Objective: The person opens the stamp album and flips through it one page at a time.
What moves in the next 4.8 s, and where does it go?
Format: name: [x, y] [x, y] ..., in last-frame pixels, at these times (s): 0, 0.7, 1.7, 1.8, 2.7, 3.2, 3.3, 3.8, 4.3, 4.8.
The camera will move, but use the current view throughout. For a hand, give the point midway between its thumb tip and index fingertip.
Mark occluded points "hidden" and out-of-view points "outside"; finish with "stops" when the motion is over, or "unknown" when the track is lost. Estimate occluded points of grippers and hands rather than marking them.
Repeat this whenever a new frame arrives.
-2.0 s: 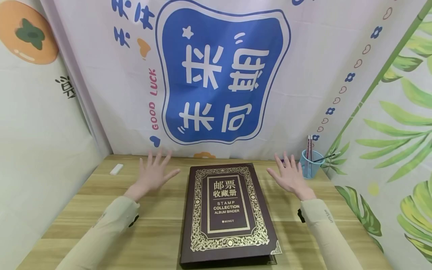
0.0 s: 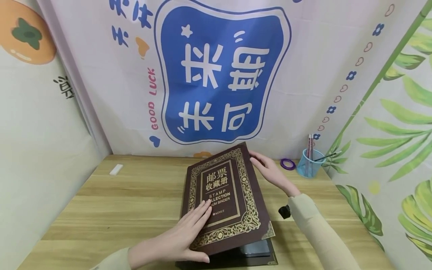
brown stamp album binder: [225, 206] [219, 211] [218, 215] [217, 216] [191, 215] [193, 215] [195, 215] [200, 214] stops
left hand: [205, 231] [207, 173] [193, 153] [183, 151] [109, 162] [105, 171] [105, 174] [112, 198] [119, 208] [147, 204]
right hand: [243, 154] [221, 140] [229, 152] [235, 156] [243, 198] [248, 199] [250, 198] [258, 197] [259, 195] [257, 190]

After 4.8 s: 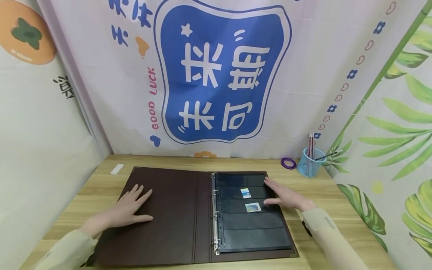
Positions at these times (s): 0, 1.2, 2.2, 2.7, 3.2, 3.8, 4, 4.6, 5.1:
left hand: [147, 204] [190, 204] unknown
right hand: [258, 190] [252, 182] [252, 184] [256, 180] [264, 183] [254, 158] [249, 153] [241, 154] [231, 168]

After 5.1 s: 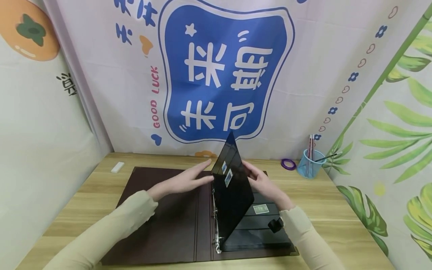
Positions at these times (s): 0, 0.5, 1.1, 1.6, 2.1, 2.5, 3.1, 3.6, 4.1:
left hand: [208, 167] [224, 147] [191, 150] [158, 170] [153, 184] [155, 189] [165, 191] [167, 194] unknown
right hand: [233, 167] [222, 171] [234, 175] [247, 178] [250, 181] stops

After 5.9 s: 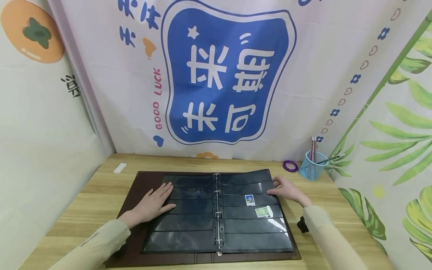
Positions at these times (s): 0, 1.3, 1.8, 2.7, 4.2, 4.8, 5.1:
right hand: [263, 186] [249, 154] [241, 152] [233, 169] [244, 178] [251, 182] [253, 184]

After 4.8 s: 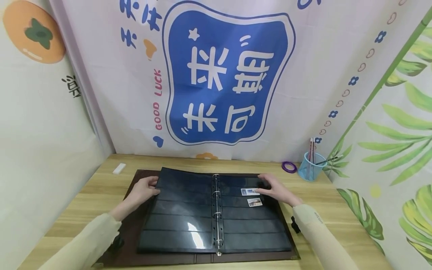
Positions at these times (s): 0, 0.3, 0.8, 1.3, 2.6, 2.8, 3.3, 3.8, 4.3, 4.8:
left hand: [153, 184] [154, 190] [160, 192] [166, 196] unknown
right hand: [250, 182] [253, 185] [254, 185] [253, 186] [252, 186] [253, 186] [262, 182] [261, 177] [255, 160] [246, 155]

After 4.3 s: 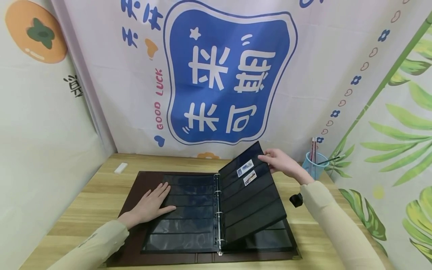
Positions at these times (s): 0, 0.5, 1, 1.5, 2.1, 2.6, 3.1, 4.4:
left hand: [167, 196] [167, 197] [169, 195] [199, 167] [227, 147] [205, 145] [187, 148] [202, 144]
right hand: [257, 159] [247, 155] [242, 157] [237, 169] [228, 171] [230, 176] [251, 186] unknown

